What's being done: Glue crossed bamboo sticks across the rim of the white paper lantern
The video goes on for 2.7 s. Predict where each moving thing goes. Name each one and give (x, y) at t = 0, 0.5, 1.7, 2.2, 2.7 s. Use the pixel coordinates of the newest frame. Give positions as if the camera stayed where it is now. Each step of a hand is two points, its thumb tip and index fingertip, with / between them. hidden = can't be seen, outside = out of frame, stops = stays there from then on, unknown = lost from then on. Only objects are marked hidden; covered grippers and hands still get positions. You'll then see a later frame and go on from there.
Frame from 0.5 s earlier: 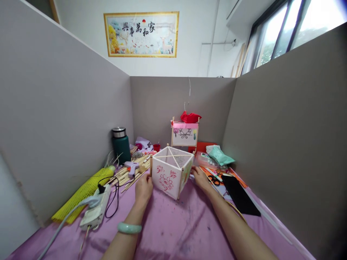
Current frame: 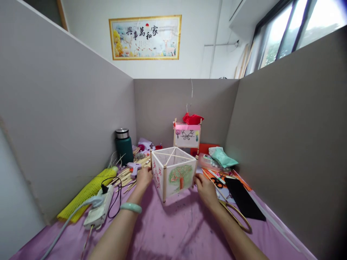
left hand: (155, 169)/(153, 171) (155, 170)/(154, 169) (155, 194)/(156, 196) (153, 194)/(154, 195) (153, 195)/(152, 191)
right hand: (196, 177)/(192, 178) (196, 185)/(193, 184) (191, 193)/(190, 193) (189, 192)/(189, 195) (190, 197)/(190, 197)

